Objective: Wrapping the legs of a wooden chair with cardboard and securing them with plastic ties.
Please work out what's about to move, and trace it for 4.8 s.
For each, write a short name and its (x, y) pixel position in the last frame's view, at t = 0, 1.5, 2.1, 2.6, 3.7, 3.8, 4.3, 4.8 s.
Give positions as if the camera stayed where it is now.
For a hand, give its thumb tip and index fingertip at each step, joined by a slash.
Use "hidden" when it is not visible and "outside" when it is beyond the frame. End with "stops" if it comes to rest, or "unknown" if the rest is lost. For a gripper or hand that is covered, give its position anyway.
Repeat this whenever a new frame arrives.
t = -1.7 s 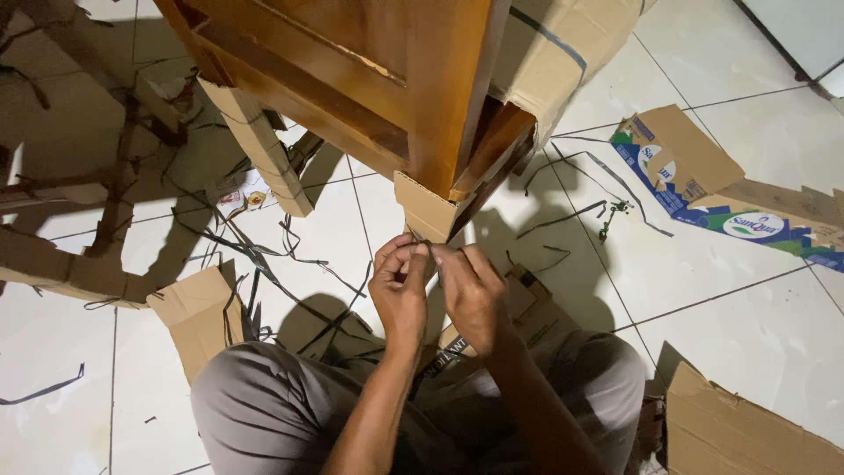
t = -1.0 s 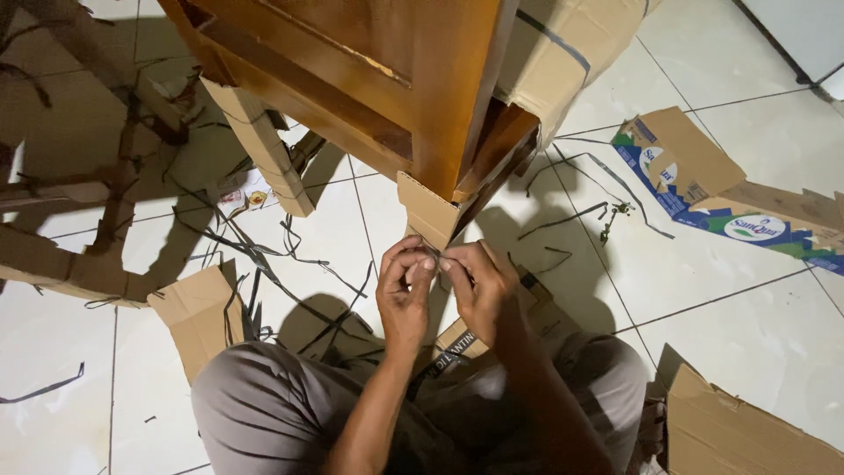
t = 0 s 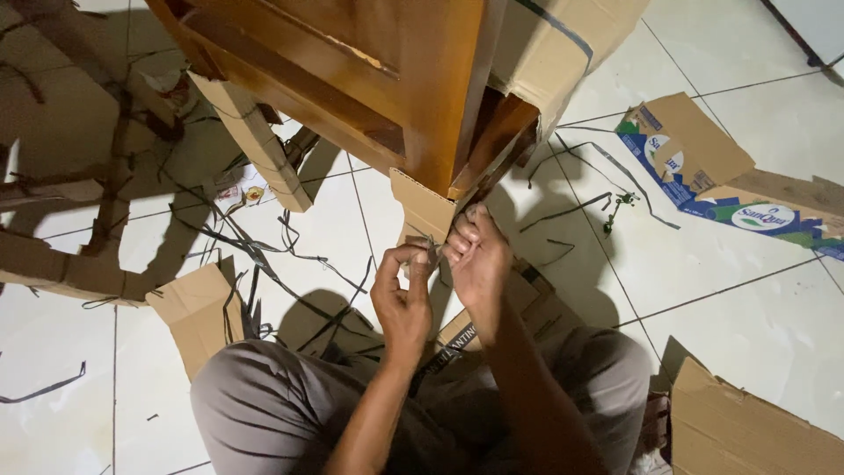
left hand: (423, 256)/(429, 260) (409, 248)/(411, 254) (400, 258)/(404, 263) (369, 299)/(363, 293) (422, 246)/(422, 248) (429, 251)/(429, 252) (430, 253)/(430, 251) (435, 246)/(419, 240)
right hand: (482, 208)/(478, 222) (442, 256)/(441, 253) (442, 249)/(439, 253) (444, 246)/(440, 250) (445, 244)/(440, 245) stops

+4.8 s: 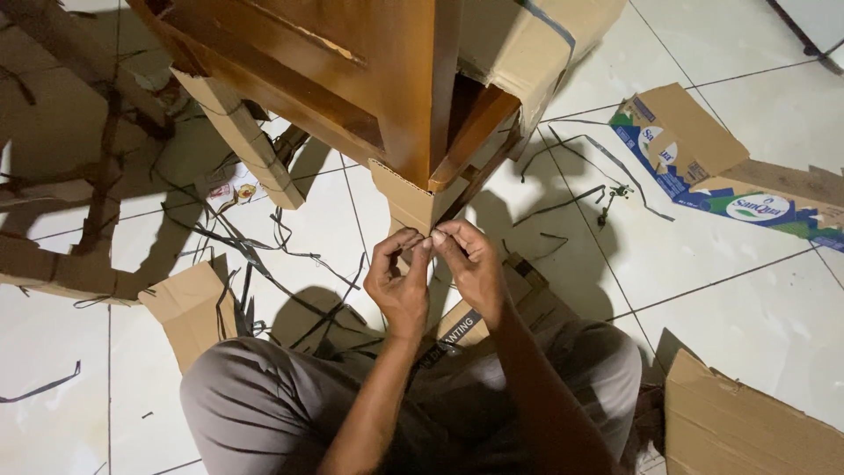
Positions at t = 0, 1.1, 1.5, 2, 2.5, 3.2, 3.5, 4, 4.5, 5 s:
left hand: (427, 240)/(411, 234) (420, 239)/(421, 242) (420, 240)/(420, 243) (420, 238)/(422, 241) (421, 242)/(422, 242) (418, 241)/(419, 241) (418, 242)/(419, 241) (420, 240)/(421, 240) (426, 248)/(425, 245) (409, 240)/(415, 241)
right hand: (435, 239)/(430, 237) (457, 258)/(444, 246) (449, 259)/(442, 243) (438, 249)/(437, 242) (434, 260)/(428, 260) (433, 243)/(449, 234) (434, 244)/(431, 240) (440, 246)/(433, 241) (442, 246)/(432, 249) (447, 244)/(443, 247)

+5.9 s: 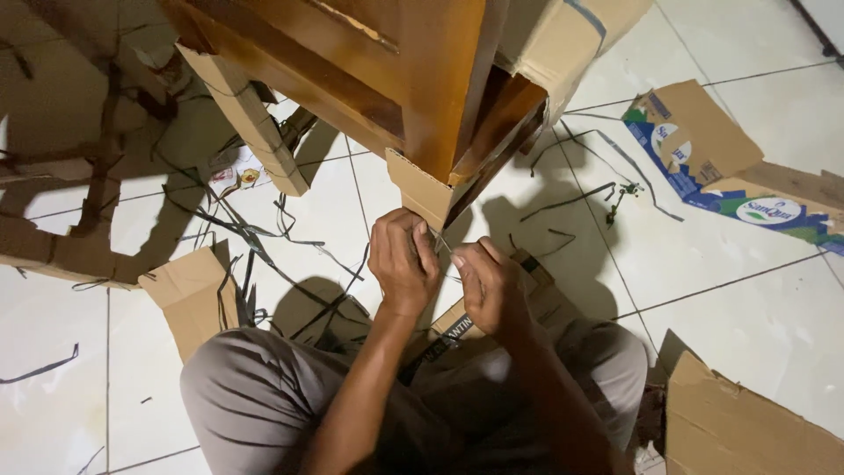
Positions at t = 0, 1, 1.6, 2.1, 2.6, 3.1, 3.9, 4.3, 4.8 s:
black plastic strip with hooked end: (568, 201) (568, 201) (568, 201) (581, 201) (569, 184) (473, 285) (457, 283) (475, 244) (472, 259)
thin black plastic tie: hidden hidden hidden hidden hidden hidden hidden (440, 307) (455, 296)
left hand: (420, 221)/(423, 226) (451, 306)/(451, 303) (468, 322)/(464, 320) (468, 320)/(462, 316) (467, 317)/(461, 316) (457, 303)/(465, 316) (439, 307)/(436, 303) (442, 313)/(434, 311) (450, 302)/(452, 299)
right hand: (458, 256)/(451, 262) (470, 290)/(471, 290) (544, 267)/(543, 261) (527, 236)/(523, 215) (527, 230)/(532, 222) (473, 296)/(475, 283) (476, 304)/(475, 293) (474, 276)/(477, 282) (448, 317)/(450, 308)

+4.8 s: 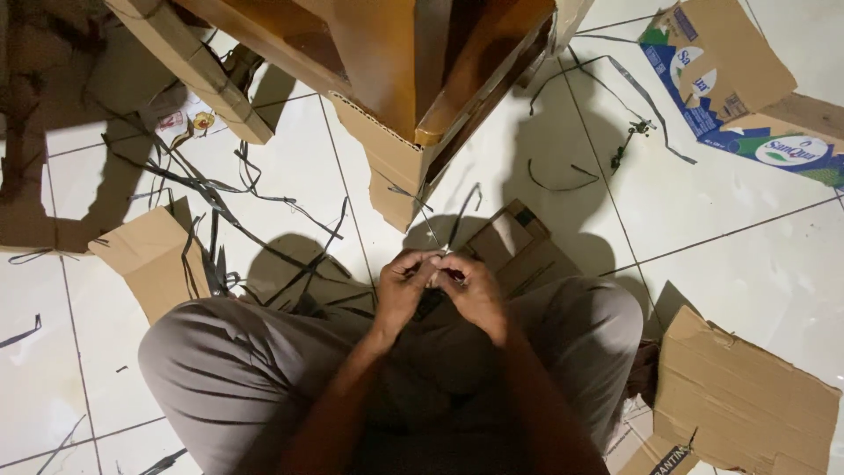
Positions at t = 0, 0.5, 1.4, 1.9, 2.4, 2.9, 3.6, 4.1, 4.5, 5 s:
thin black plastic tie: (439, 253) (437, 263) (419, 251) (431, 269) (416, 280) (438, 272) (443, 270) (444, 265) (467, 269) (433, 268)
left hand: (434, 260)/(436, 256) (428, 256)/(428, 251) (339, 232)/(345, 231) (430, 262)/(422, 241) (377, 242)/(381, 244) (428, 256)/(425, 242) (447, 278)/(446, 272) (417, 257)/(422, 262) (391, 246)/(392, 254) (438, 262)/(435, 255)
right hand: (433, 275)/(435, 266) (437, 275)/(438, 274) (457, 292)/(459, 292) (452, 287)/(455, 287) (480, 264)/(473, 269) (448, 278)/(451, 278) (434, 269)/(438, 261) (503, 224)/(483, 232) (540, 222)/(529, 218) (430, 267)/(435, 279)

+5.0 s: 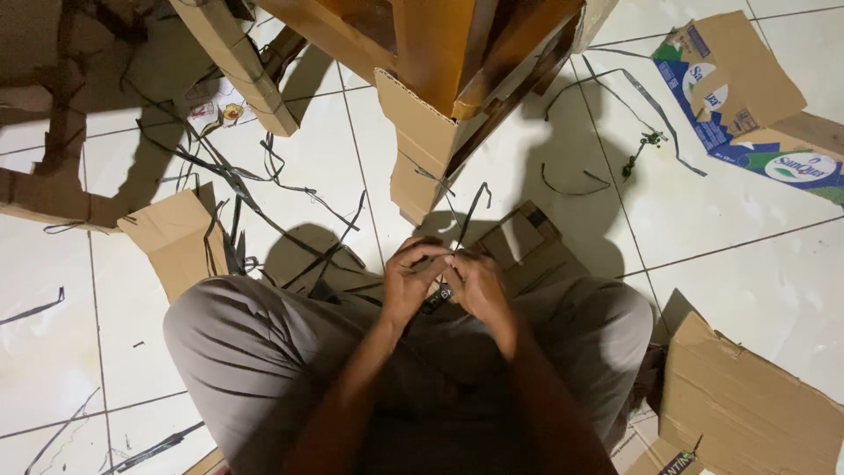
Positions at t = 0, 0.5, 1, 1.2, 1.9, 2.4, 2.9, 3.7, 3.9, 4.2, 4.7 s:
thin black plastic tie: (444, 264) (473, 281) (491, 272) (487, 247) (444, 226) (382, 165) (371, 174) (418, 220) (421, 219) (428, 228) (424, 235)
left hand: (450, 257)/(447, 250) (425, 222)/(395, 194) (451, 188)/(419, 148) (452, 193)/(430, 170) (446, 213)/(420, 165) (396, 167)/(417, 160) (386, 173)/(404, 175) (403, 207)/(404, 214) (411, 220)/(413, 223) (422, 220)/(426, 225) (430, 230)/(431, 232)
right hand: (442, 263)/(446, 274) (478, 243)/(475, 247) (496, 228)/(492, 239) (497, 225)/(491, 236) (443, 191)/(445, 162) (443, 195)/(447, 175) (450, 204)/(455, 209) (439, 216)/(430, 223) (435, 223)/(425, 228) (426, 240)/(419, 246) (419, 261)/(417, 264)

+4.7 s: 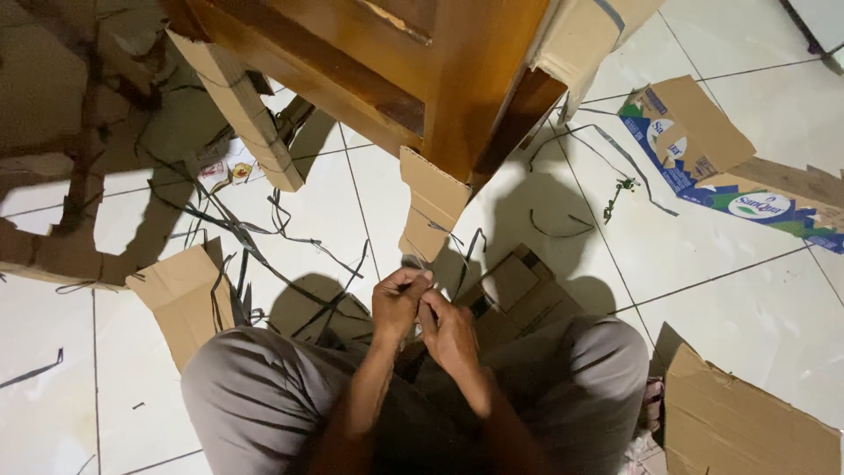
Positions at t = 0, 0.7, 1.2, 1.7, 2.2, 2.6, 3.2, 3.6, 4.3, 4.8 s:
thin black plastic tie: (425, 280) (413, 266) (424, 267) (426, 265) (427, 265) (424, 267) (427, 268) (428, 268) (431, 272) (432, 257)
left hand: (430, 275)/(431, 277) (424, 287)/(422, 286) (426, 279)/(428, 278) (427, 274)/(428, 279) (421, 270)/(424, 273) (412, 270)/(413, 268) (429, 275)/(429, 267) (426, 273)/(429, 276) (425, 282)/(427, 285) (422, 267)/(428, 281)
right hand: (421, 305)/(419, 308) (415, 268)/(412, 258) (430, 280)/(426, 276) (440, 281)/(430, 273) (437, 278)/(434, 274) (433, 275)/(432, 272) (438, 273)/(431, 271) (437, 275)/(432, 274) (445, 275)/(445, 282) (436, 268)/(445, 265)

